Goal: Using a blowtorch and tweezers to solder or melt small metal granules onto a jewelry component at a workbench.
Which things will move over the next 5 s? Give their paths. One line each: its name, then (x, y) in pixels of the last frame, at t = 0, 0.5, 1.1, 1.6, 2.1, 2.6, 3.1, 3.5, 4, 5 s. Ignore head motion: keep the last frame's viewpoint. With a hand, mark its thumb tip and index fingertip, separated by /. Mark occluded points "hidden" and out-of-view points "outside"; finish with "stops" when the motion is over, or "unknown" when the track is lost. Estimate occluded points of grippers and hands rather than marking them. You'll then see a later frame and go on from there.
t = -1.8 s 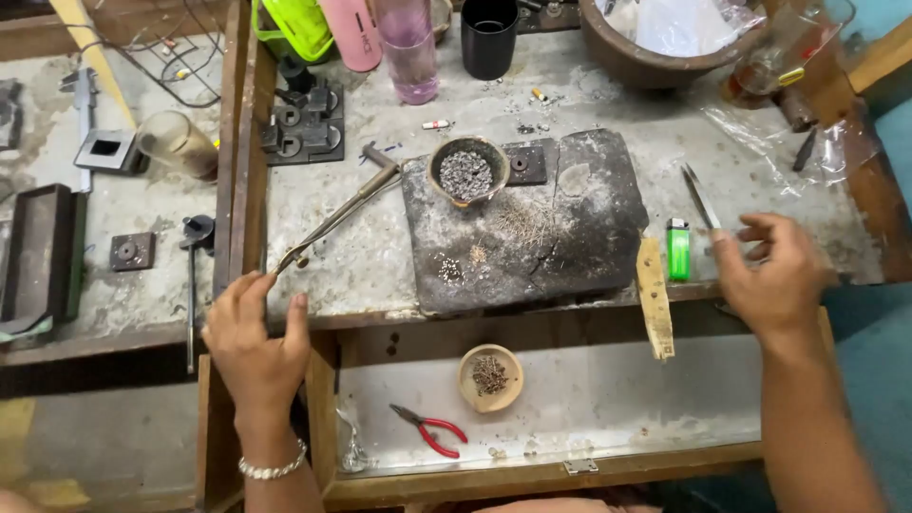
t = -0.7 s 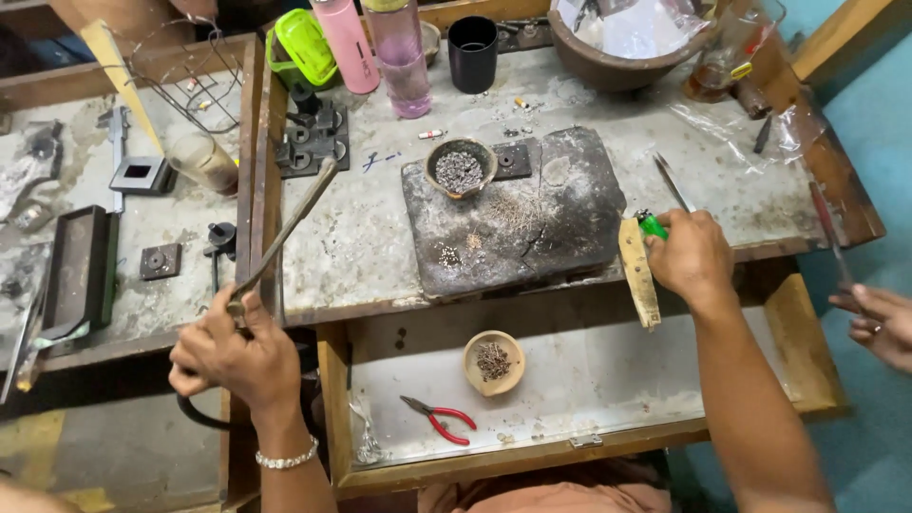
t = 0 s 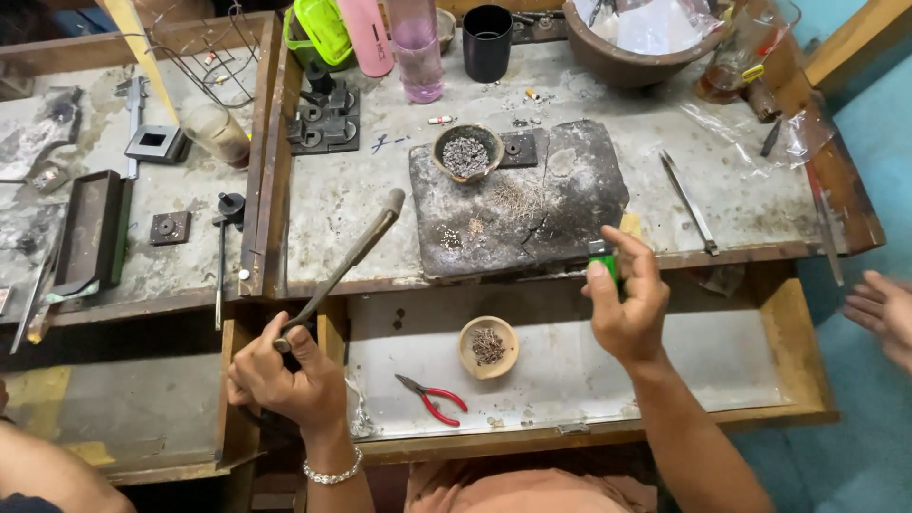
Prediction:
brass blowtorch: (339, 271) (375, 301) (356, 310) (228, 297) (212, 194) (304, 225) (337, 245) (357, 239) (345, 226) (333, 254)
green lighter: (604, 266) (494, 282) (482, 304) (698, 215) (730, 203) (715, 208) stops
long steel tweezers: (688, 202) (688, 202) (688, 202) (688, 202) (688, 202) (688, 202) (688, 202) (696, 203) (720, 216) (662, 257)
left hand: (296, 333)/(284, 318) (315, 355)/(308, 334) (299, 366)/(293, 346) (205, 370)/(220, 375) (195, 287)/(219, 286) (258, 285)/(271, 283) (268, 298)/(284, 299) (288, 286)/(297, 289) (291, 277)/(301, 279) (251, 301)/(266, 310)
right hand: (598, 265)/(608, 230) (484, 279)/(497, 256) (468, 300)/(483, 276) (695, 209)/(711, 194) (722, 194)/(741, 192) (733, 198)/(740, 196) (702, 215)/(713, 216) (713, 215)/(720, 218) (731, 227)/(732, 222) (706, 277)/(695, 264)

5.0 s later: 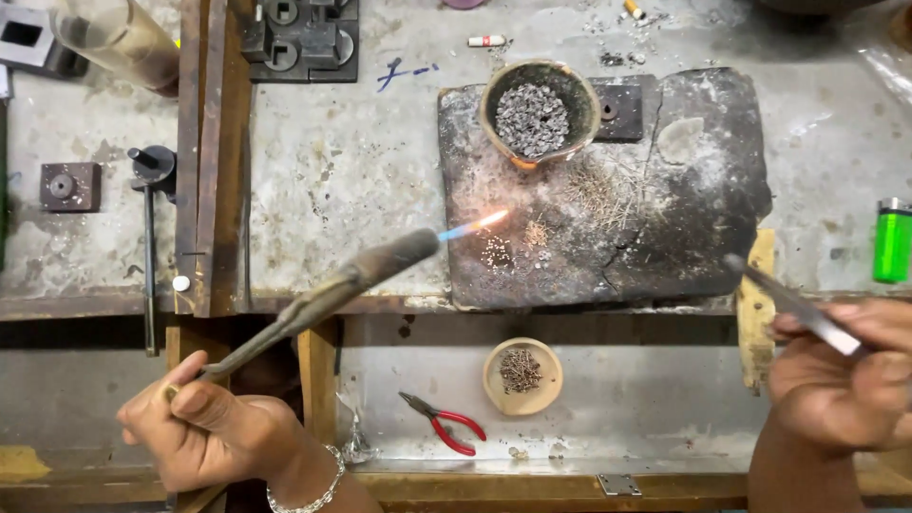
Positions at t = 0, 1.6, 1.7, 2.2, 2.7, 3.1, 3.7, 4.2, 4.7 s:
brass blowtorch: (314, 306) (288, 180) (327, 211) (295, 227) (335, 246) (377, 275) (406, 307) (403, 317) (405, 325)
long steel tweezers: (798, 306) (842, 434) (813, 408) (742, 374) (681, 332) (643, 334) (643, 339) stops
left hand: (172, 395)/(211, 372) (153, 372)/(171, 332) (192, 353)/(207, 329) (202, 315)/(227, 307) (196, 329)/(231, 325) (237, 334)/(251, 322) (275, 328)/(259, 314) (271, 328)/(258, 339) (272, 333)/(258, 335)
right hand: (877, 360)/(850, 327) (845, 442)/(812, 466) (807, 429)/(821, 444) (720, 371)/(750, 369) (653, 331)/(689, 331) (623, 336)/(659, 338) (625, 348)/(659, 344) stops

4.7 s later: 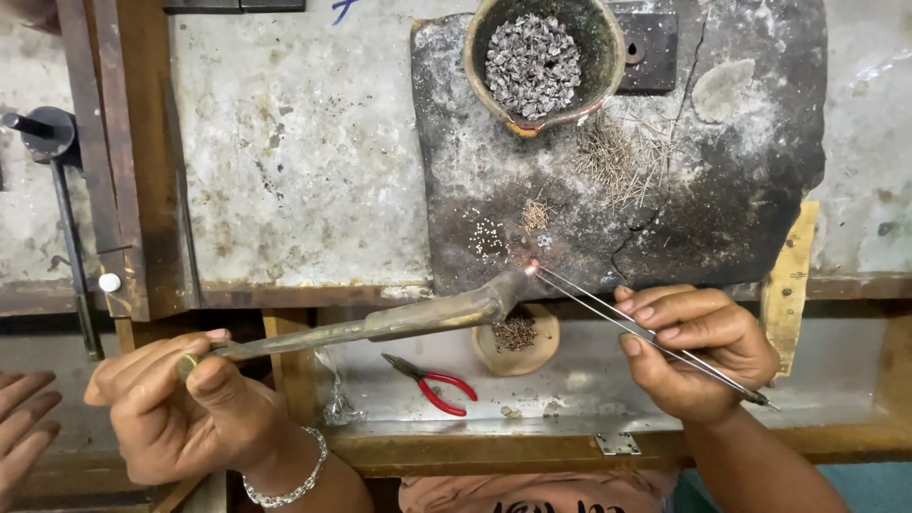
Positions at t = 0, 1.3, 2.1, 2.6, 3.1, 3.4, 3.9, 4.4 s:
brass blowtorch: (373, 326) (367, 321) (336, 293) (245, 236) (250, 239) (180, 233) (215, 254) (308, 290)
green lighter: hidden hidden hidden hidden outside (653, 404) (228, 269) (228, 269)
long steel tweezers: (653, 338) (647, 335) (817, 361) (753, 386) (693, 411) (658, 425) (890, 475) (852, 314)
left hand: (205, 356)/(197, 349) (201, 362)/(198, 357) (156, 367)/(163, 365) (123, 364)/(145, 368) (116, 375)/(141, 367) (65, 400)/(98, 390) (76, 416)/(102, 398) (120, 401)/(136, 388)
right hand: (629, 341)/(668, 342) (626, 343)/(668, 340) (855, 396)/(846, 389) unknown

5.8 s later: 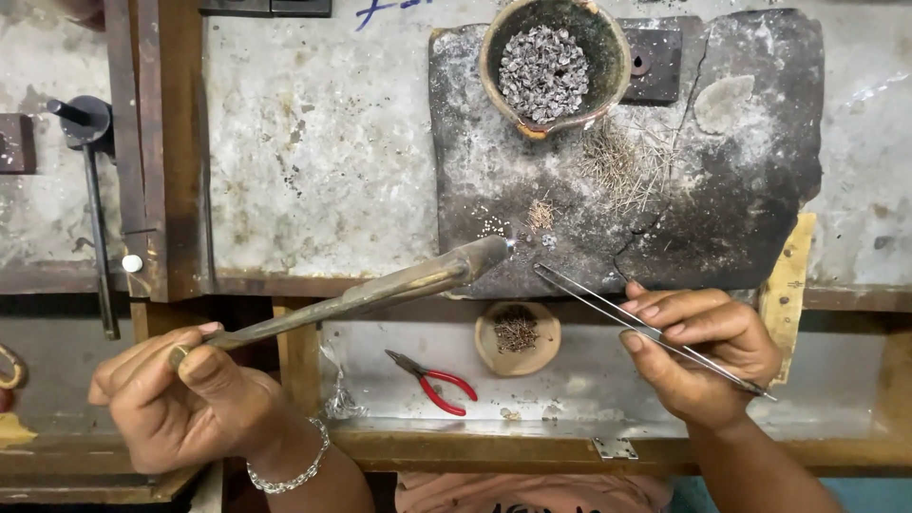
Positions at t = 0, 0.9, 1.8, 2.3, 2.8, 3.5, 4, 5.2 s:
brass blowtorch: (363, 296) (403, 309) (377, 292) (340, 280) (350, 278) (400, 275) (389, 290) (420, 331)
long steel tweezers: (653, 333) (662, 336) (692, 334) (661, 319) (653, 302) (694, 382) (692, 335) (677, 336)
left hand: (192, 350)/(192, 342) (244, 328)/(234, 332) (218, 339)/(219, 335) (164, 358)/(172, 360) (171, 352)/(173, 353) (253, 330)/(238, 335) (232, 339)/(221, 337) (281, 360)/(268, 357)
right hand: (633, 343)/(678, 341) (645, 348)/(686, 346) (671, 346)/(722, 340) (619, 320)/(670, 319) (605, 294)/(659, 304) (658, 381)/(700, 379) (673, 342)/(716, 350) (660, 340)/(702, 356)

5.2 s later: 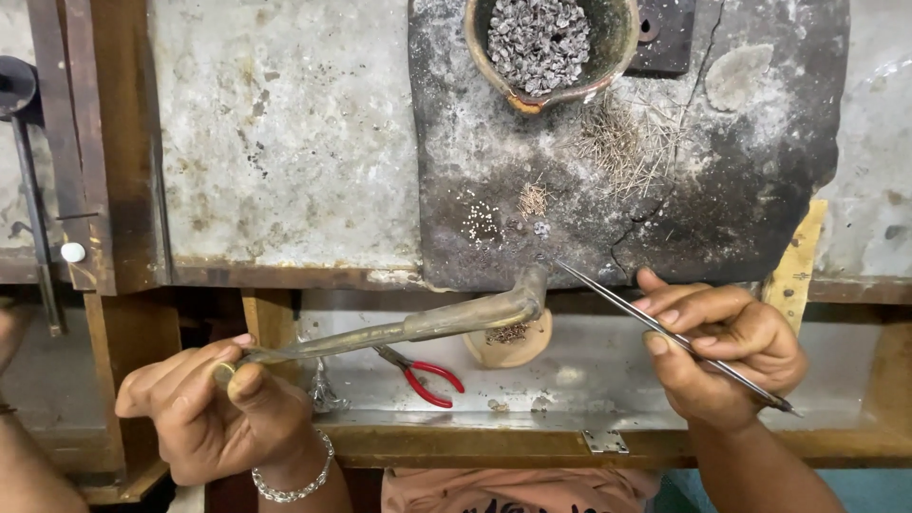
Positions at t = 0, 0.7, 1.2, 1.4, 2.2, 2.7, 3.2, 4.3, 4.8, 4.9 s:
brass blowtorch: (399, 331) (358, 295) outside outside outside outside outside (19, 242) (219, 282) (271, 299)
long steel tweezers: (674, 336) (688, 335) (679, 339) (678, 339) (678, 338) (677, 337) (675, 337) (677, 339) (698, 333) (706, 320)
left hand: (241, 367)/(230, 361) (186, 361)/(191, 361) outside/(44, 397) outside/(52, 379) (27, 362)/(69, 365) (29, 362)/(81, 358) (44, 360)/(82, 358) (96, 356)/(133, 355) (108, 373)/(144, 377) (123, 375)/(153, 369)
right hand: (656, 341)/(701, 358) (661, 338)/(711, 346) (653, 336)/(700, 341) (650, 336)/(695, 343) (650, 334)/(697, 338) (650, 334)/(694, 338) (649, 334)/(696, 338) (653, 338)/(701, 343) (672, 327)/(720, 329) (683, 321)/(731, 322)

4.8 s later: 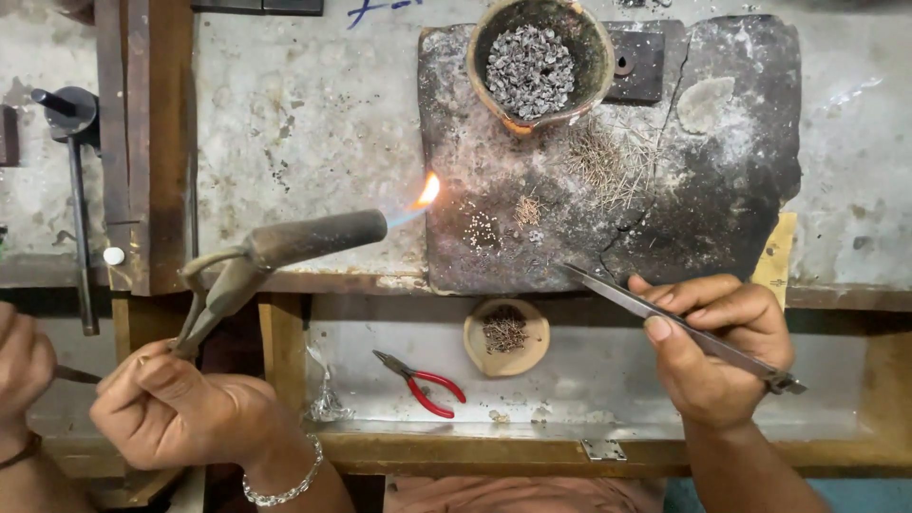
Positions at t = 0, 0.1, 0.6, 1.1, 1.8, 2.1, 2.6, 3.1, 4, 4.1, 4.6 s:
brass blowtorch: (239, 282) (286, 299) (326, 299) (321, 286) (310, 285) (344, 294) (374, 318) (376, 317) (387, 329) stops
long steel tweezers: (681, 328) (688, 316) (700, 290) (710, 263) (714, 238) (685, 319) (662, 324) (665, 325) (665, 328) stops
left hand: (139, 360)/(167, 370) (153, 361)/(176, 362) (170, 358)/(179, 349) (168, 357)/(177, 353) (163, 358)/(175, 351) (182, 358)/(199, 344) (224, 363)/(226, 347) (225, 362)/(226, 344) (239, 366)/(237, 352) (234, 369)/(238, 353) (239, 362)/(238, 347)
right hand: (658, 323)/(701, 323) (667, 317)/(711, 316) (667, 286)/(709, 283) (639, 258)/(699, 244) (638, 243)/(690, 229) (668, 327)/(722, 334) (648, 333)/(696, 344) stops

